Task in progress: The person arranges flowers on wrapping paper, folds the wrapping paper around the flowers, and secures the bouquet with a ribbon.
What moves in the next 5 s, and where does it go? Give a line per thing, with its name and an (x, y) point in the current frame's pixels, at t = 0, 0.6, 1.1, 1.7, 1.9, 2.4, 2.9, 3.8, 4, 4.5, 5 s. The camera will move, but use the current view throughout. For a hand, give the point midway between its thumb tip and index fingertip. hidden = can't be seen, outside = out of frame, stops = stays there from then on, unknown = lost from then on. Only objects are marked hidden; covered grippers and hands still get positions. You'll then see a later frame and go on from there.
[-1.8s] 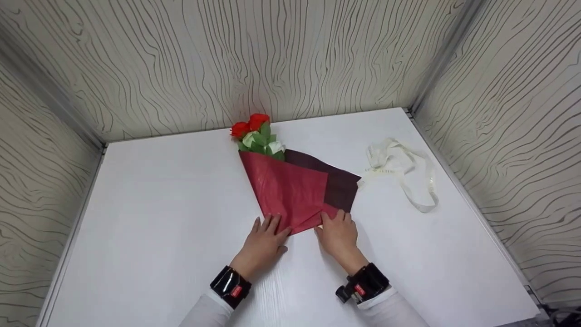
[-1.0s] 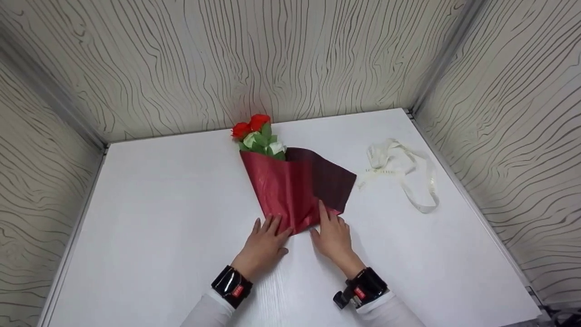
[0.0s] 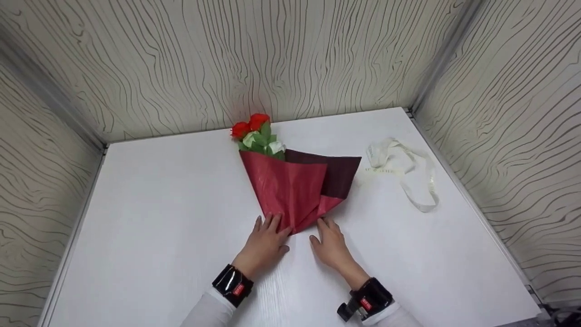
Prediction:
red wrapping paper: (293, 187) (290, 186) (274, 184) (262, 185) (262, 185) (259, 188) (257, 189) (264, 194) (263, 194) (268, 203) (268, 205)
bunch of red and white roses: (258, 137) (258, 137) (258, 137) (258, 137) (258, 137) (258, 137) (255, 135) (267, 137) (267, 138) (270, 146) (270, 147)
left hand: (297, 245) (298, 245) (298, 248) (287, 240) (282, 232) (280, 234) (277, 236) (280, 242) (280, 244) (286, 246) (284, 246)
right hand: (322, 235) (316, 235) (300, 231) (290, 234) (289, 233) (293, 229) (293, 233) (294, 235) (294, 237) (297, 247) (299, 250)

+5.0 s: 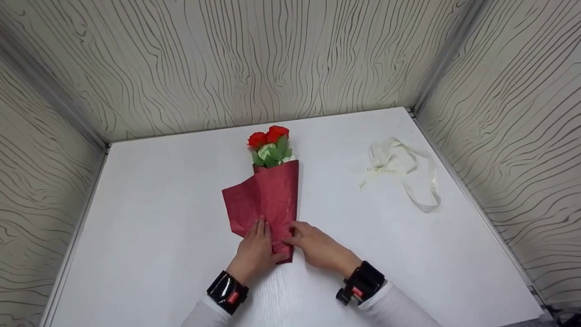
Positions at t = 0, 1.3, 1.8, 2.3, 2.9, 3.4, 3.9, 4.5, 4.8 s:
right hand: (300, 250) (305, 207) (307, 196) (302, 195) (304, 188) (304, 185) (308, 181) (311, 182) (305, 197)

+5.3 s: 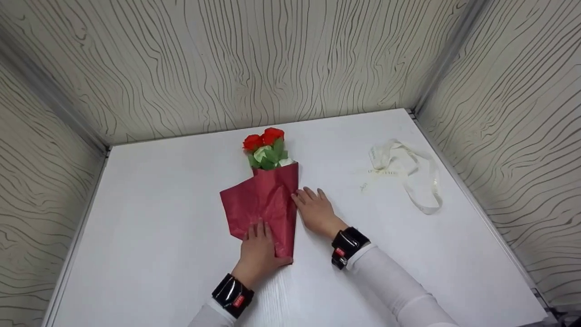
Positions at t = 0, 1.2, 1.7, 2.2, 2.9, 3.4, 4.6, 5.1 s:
red wrapping paper: (266, 207) (265, 200) (264, 201) (264, 201) (263, 187) (263, 179) stops
bunch of red and white roses: (265, 149) (263, 145) (264, 146) (264, 146) (262, 134) (262, 129) stops
cream ribbon: (402, 169) (402, 169) (402, 169) (402, 169) (402, 169) (402, 169) (401, 170) (396, 182)
left hand: (286, 248) (279, 241) (277, 239) (281, 253) (281, 235) (281, 223) (272, 226) (293, 225)
right hand: (304, 209) (287, 241) (287, 241) (288, 240) (286, 226) (289, 214) (358, 200) (294, 214)

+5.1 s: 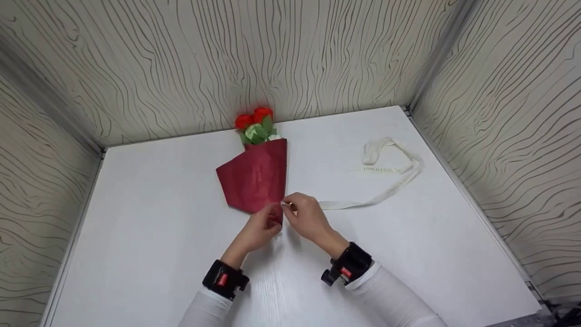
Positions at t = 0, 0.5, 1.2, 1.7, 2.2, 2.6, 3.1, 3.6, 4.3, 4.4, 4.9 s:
cream ribbon: (390, 177) (366, 195) (353, 198) (313, 200) (302, 213) (292, 221) (290, 219) (276, 214) (275, 203) (274, 201) (275, 194)
left hand: (289, 223) (282, 214) (259, 210) (181, 218) (160, 235) (272, 220) (288, 232) (246, 222) (187, 222) (179, 224) (144, 229)
right hand: (290, 212) (265, 219) (293, 221) (330, 211) (328, 216) (298, 229) (289, 233) (320, 223) (367, 199) (375, 195) (418, 173)

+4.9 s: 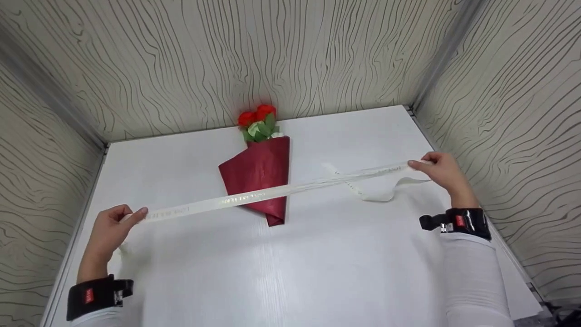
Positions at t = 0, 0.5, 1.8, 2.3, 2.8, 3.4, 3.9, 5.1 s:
cream ribbon: (278, 192) (281, 187) (281, 229) (280, 228) (288, 230) stops
left hand: (147, 225) (132, 222) (149, 258) (139, 255) (165, 229) (283, 208) (275, 212) (272, 212)
right hand: (421, 173) (444, 163) (420, 205) (418, 204) (403, 187) (326, 194) (301, 204) (282, 204)

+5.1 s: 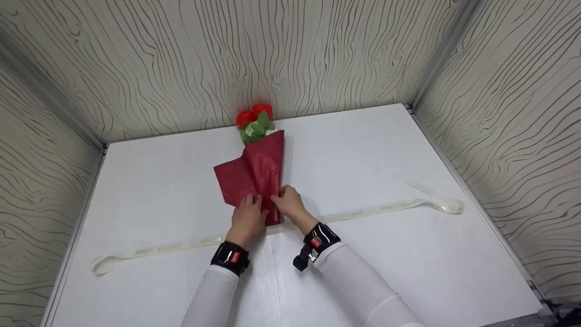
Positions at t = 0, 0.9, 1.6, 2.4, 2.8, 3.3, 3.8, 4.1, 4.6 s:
red wrapping paper: (257, 175) (263, 178) (271, 170) (271, 163) (266, 166) (266, 171) (268, 175) (275, 180) (281, 197)
bunch of red and white roses: (256, 124) (261, 125) (269, 109) (257, 94) (247, 96) (242, 103) (250, 101) (264, 105) (264, 131)
left hand: (271, 211) (274, 212) (278, 204) (268, 181) (266, 181) (268, 186) (270, 189) (276, 193) (282, 216)
right hand: (282, 203) (284, 204) (290, 197) (285, 196) (282, 199) (284, 203) (293, 192) (294, 197) (301, 213)

